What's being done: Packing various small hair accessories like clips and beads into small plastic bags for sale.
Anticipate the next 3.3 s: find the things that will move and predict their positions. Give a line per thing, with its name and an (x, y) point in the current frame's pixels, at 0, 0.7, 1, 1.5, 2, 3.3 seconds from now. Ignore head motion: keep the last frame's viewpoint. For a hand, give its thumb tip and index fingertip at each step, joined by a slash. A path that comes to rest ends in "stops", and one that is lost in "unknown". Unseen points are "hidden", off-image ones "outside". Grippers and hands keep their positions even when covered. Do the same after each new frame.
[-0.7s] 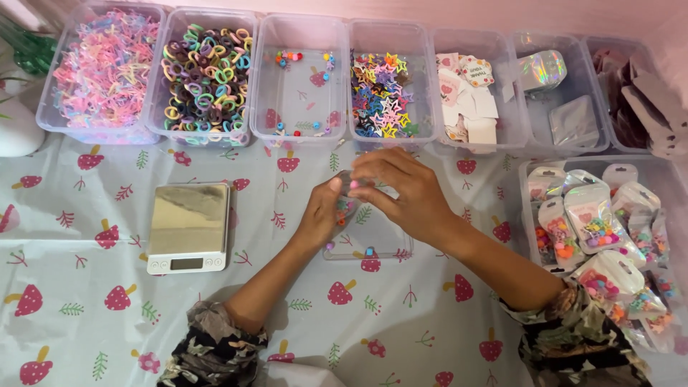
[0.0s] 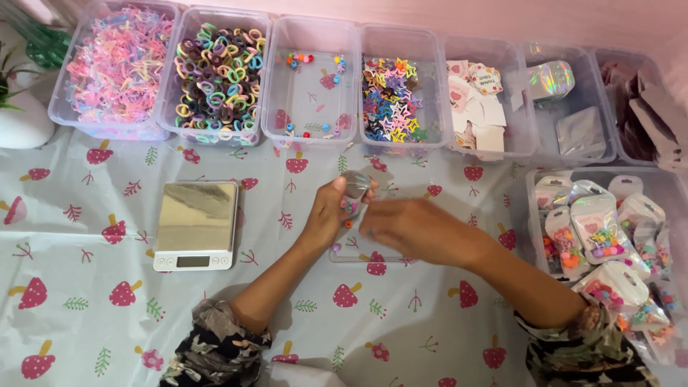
small clear plastic bag: (355, 195) (330, 179) (352, 195) (339, 183) (353, 196) (374, 199)
orange bead clip: (348, 224) (360, 201) (366, 191) hidden hidden hidden
purple bead clip: (337, 248) (337, 248) (337, 248) (348, 226) (361, 200) hidden
left hand: (341, 174)/(373, 189) (305, 160)/(351, 164) (344, 178)/(368, 192) (321, 165)/(359, 163) (349, 180)/(375, 185) (362, 179)/(391, 202)
right hand: (377, 235)/(368, 239) (357, 233)/(350, 232) (373, 200)/(365, 198) (344, 251)/(339, 248) (368, 205)/(362, 206) (477, 82)/(475, 82)

